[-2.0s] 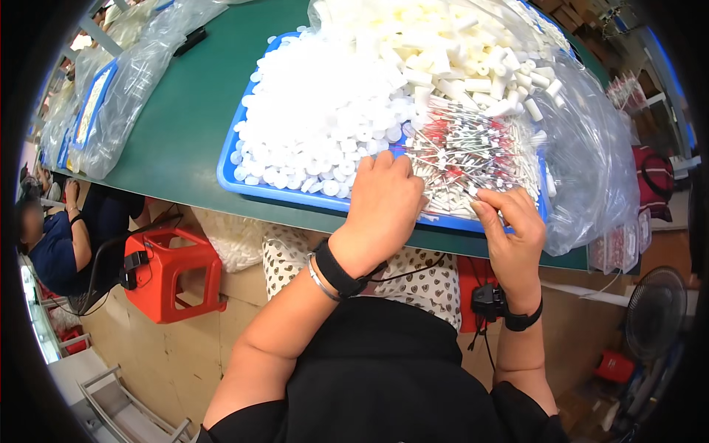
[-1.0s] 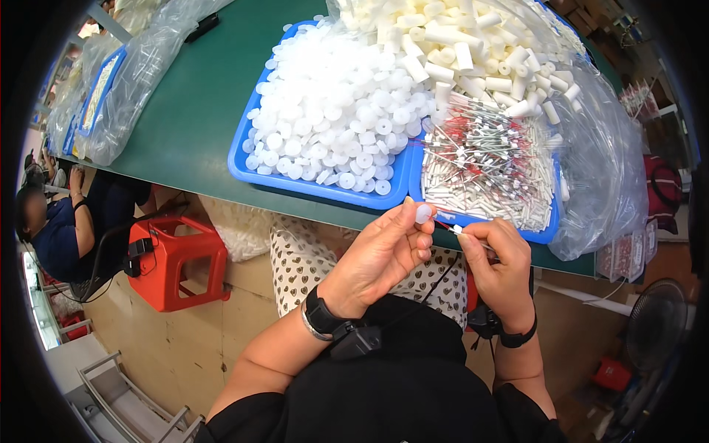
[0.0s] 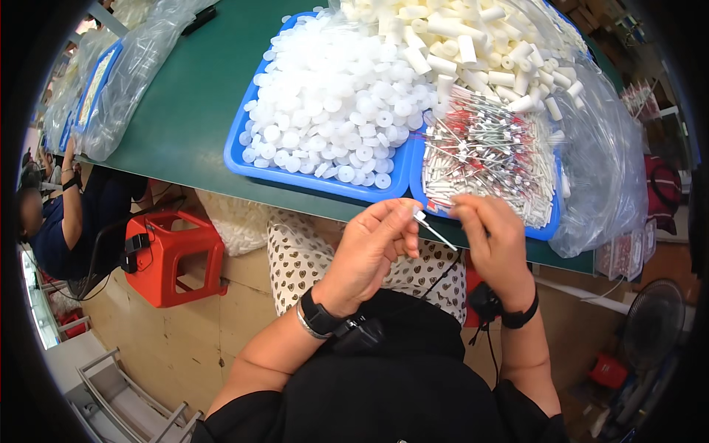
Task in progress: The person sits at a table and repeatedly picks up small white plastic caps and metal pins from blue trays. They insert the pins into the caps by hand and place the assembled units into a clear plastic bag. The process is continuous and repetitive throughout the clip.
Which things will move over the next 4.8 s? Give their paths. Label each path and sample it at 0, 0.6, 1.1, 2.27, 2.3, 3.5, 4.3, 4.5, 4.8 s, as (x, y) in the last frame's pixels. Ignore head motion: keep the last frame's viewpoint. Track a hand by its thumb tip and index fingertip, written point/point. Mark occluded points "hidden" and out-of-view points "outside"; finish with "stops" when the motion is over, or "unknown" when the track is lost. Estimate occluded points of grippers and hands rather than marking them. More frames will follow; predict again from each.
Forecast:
translucent white round cap: (417, 213) (402, 204) (396, 190) (423, 212) (422, 214) (414, 206) (450, 231) (444, 226) (444, 224)
metal pin with red wire: (433, 230) (424, 218) (415, 199) (430, 217) (430, 218) (431, 224) (460, 255) (454, 251) (461, 242)
thin white sleeve: hidden hidden (451, 200) hidden hidden (432, 226) (461, 256) (455, 253) (463, 243)
white foam cylinder: hidden hidden hidden hidden hidden (531, 96) (474, 230) (461, 233) (454, 239)
left hand: (403, 206)/(421, 208) (389, 201)/(407, 190) (383, 188)/(400, 176) (417, 214)/(430, 199) (417, 216)/(429, 202) (402, 200)/(422, 198) (445, 232)/(460, 224) (434, 219)/(452, 219) (436, 225)/(447, 216)
right hand: (458, 213)/(459, 205) (454, 198)/(454, 198) (456, 200)/(454, 191) (434, 232)/(437, 221) (433, 232)/(437, 222) (533, 119)/(522, 95) (472, 238)/(473, 220) (461, 248)/(464, 233) (456, 248)/(461, 234)

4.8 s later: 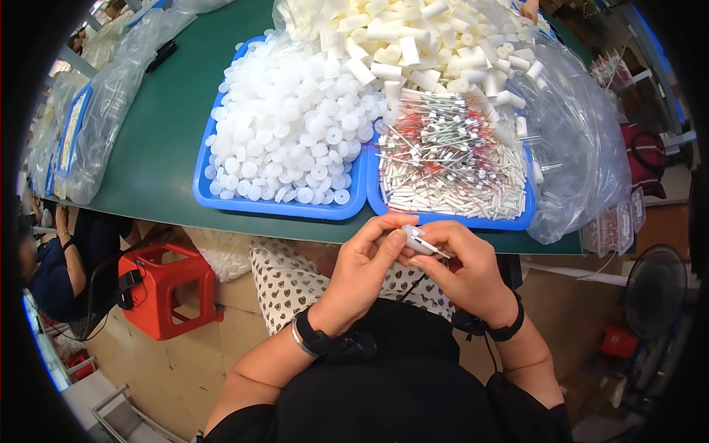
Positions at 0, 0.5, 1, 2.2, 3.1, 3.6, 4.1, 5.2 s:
translucent white round cap: (409, 230) (419, 243) (395, 248) (390, 252) (375, 248) (364, 264) hidden hidden
metal pin with red wire: (428, 246) (430, 260) (416, 260) hidden hidden hidden hidden hidden
white foam cylinder: (420, 244) (431, 252) (411, 256) (402, 255) (387, 257) (369, 268) hidden hidden
left hand: (400, 233)/(411, 222) (426, 256)/(431, 226) (420, 257)/(421, 238) (405, 246)/(421, 219) (356, 238)/(396, 213) (350, 247)/(389, 242) (344, 260)/(357, 257) (327, 190)/(333, 172)
right hand: (424, 253)/(427, 239) (437, 260)/(442, 245) (534, 149)/(534, 134) (400, 267)/(402, 244) (377, 268)/(380, 249) (362, 275)/(357, 267) (403, 229)/(406, 220) (475, 190)/(471, 183)

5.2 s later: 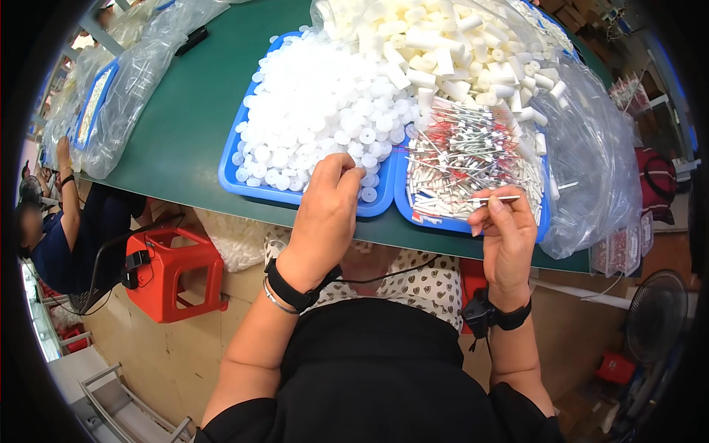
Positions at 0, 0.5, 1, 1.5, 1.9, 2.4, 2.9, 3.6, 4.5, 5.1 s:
translucent white round cap: hidden hidden (380, 192) (404, 224) (414, 231) (414, 236) (400, 226) (386, 204) (409, 210) (419, 225)
metal pin with red wire: (492, 199) (476, 212) (481, 213) (460, 226) (437, 241) (420, 239) (417, 243) (407, 215) (429, 225) (436, 245)
thin white sleeve: hidden hidden hidden hidden hidden hidden hidden (440, 225) (431, 226) (437, 246)
left hand: (354, 187)/(362, 171) (350, 189)/(362, 175) (381, 194)/(385, 180) (386, 213)/(410, 216) (403, 226)/(418, 220) (407, 235)/(422, 229) (385, 220)/(404, 220) (372, 204)/(389, 190) (405, 211)/(418, 199) (410, 222)/(428, 214)
right hand: (496, 200)/(493, 193) (480, 213)/(476, 205) (487, 213)/(482, 204) (464, 227)/(463, 218) (435, 245)/(439, 242) (423, 242)/(420, 247) (438, 195)/(438, 195) (446, 232)/(447, 226) (494, 179)/(488, 173) (519, 196)/(522, 188)

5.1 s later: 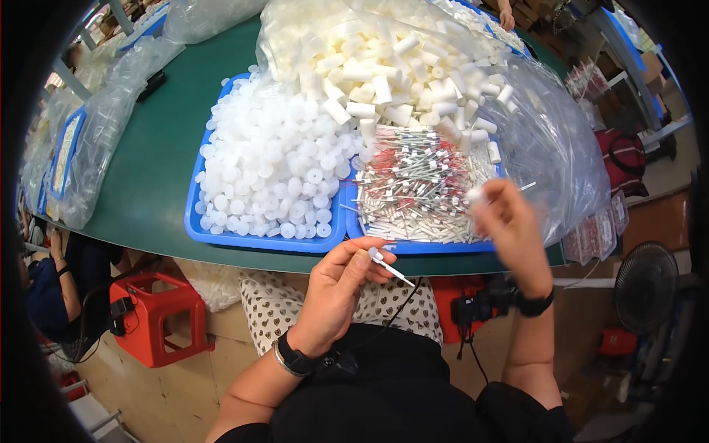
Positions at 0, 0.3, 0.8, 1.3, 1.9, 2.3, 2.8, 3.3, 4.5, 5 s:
translucent white round cap: (373, 254) (386, 270) (390, 279) (381, 278) (365, 273) (356, 274) (374, 286) (366, 279) (342, 277) (330, 282)
metal pin with red wire: (392, 270) (401, 289) (400, 294) (401, 291) (389, 277) (381, 273) hidden hidden hidden hidden
thin white sleeve: (393, 271) (402, 290) hidden hidden hidden hidden hidden hidden hidden hidden
white foam cylinder: (476, 195) (406, 273) (399, 294) (400, 290) (386, 276) (378, 273) (390, 286) (379, 280) (352, 288) (338, 289)
left hand: (363, 253)/(382, 241) (380, 272)/(395, 260) (384, 276)/(396, 269) (399, 288)/(400, 269) (381, 267)/(393, 268) (379, 269)/(386, 265) (401, 297)/(399, 251) (363, 264)/(392, 246) (319, 266)/(356, 249) (316, 277)/(349, 280)
right hand: (472, 210)/(475, 201) (409, 281)/(398, 268) (408, 282)/(402, 279) (527, 194)/(525, 179) (485, 240)/(491, 224) (401, 291)/(405, 273) (384, 294)/(386, 277) (376, 288)/(378, 269) (360, 275)/(340, 292) (332, 301)/(339, 282)

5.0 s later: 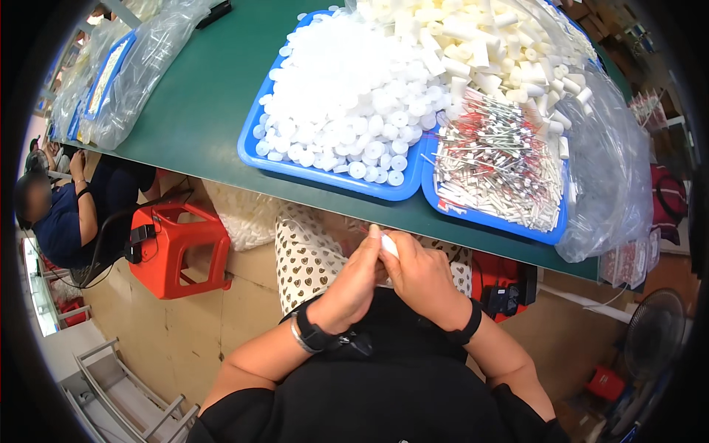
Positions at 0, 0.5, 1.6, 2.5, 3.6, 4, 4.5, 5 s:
translucent white round cap: hidden hidden (413, 216) (419, 217) (415, 206) (407, 195) (412, 186) (443, 205)
metal pin with red wire: hidden hidden (460, 235) (433, 224) (435, 220) (430, 204) (435, 194) (455, 215)
thin white sleeve: hidden hidden hidden hidden hidden (477, 188) (458, 202) (456, 216)
left hand: (371, 229)/(402, 239) (384, 199)/(390, 184) (395, 198)/(416, 200) (405, 208)/(422, 205) (399, 200)/(415, 194) (394, 189)/(412, 182) (400, 180)/(414, 171) (437, 207)/(445, 191)
right hand: (381, 258)/(393, 238) (442, 178)/(445, 170) (452, 238)/(456, 227) (440, 230)/(443, 221) (482, 201)/(484, 202) (482, 194)/(485, 189) (466, 212)/(466, 203) (463, 217)/(451, 217)

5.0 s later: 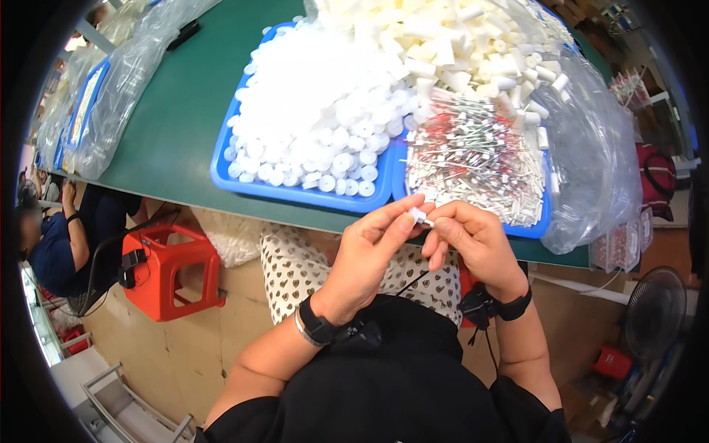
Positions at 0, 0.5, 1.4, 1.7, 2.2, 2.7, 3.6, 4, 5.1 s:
translucent white round cap: (415, 213) (416, 226) (429, 241) (420, 244) (426, 250) (401, 252) (416, 231) (419, 227) (417, 225)
metal pin with red wire: (429, 221) (431, 243) (438, 263) (429, 269) (440, 268) (422, 268) (435, 246) (436, 243) (435, 240)
thin white sleeve: (430, 223) (432, 245) (439, 265) (430, 271) hidden hidden hidden hidden hidden
white foam cylinder: hidden (543, 138) (450, 239) (437, 263) (438, 265) (419, 265) (433, 244) (435, 240) (433, 237)
clear plastic bag: (589, 164) (589, 164) (589, 164) (589, 164) (589, 164) (589, 164) (596, 158) (596, 140) (592, 163)
left hand: (408, 216)/(417, 197) (404, 217)/(421, 212) (420, 241)/(437, 231) (409, 237)/(429, 234) (438, 266)/(441, 232) (419, 248)/(421, 252) (436, 230)/(440, 208) (439, 225)/(439, 205) (438, 220)/(438, 208)
right hand: (437, 223)/(424, 223) (545, 130)/(547, 121) (452, 254)/(448, 238) (442, 255)/(435, 248) (465, 260)/(463, 250) (576, 166)/(579, 162) (604, 213)/(608, 211) (639, 189)/(641, 188) (536, 201)/(538, 181)

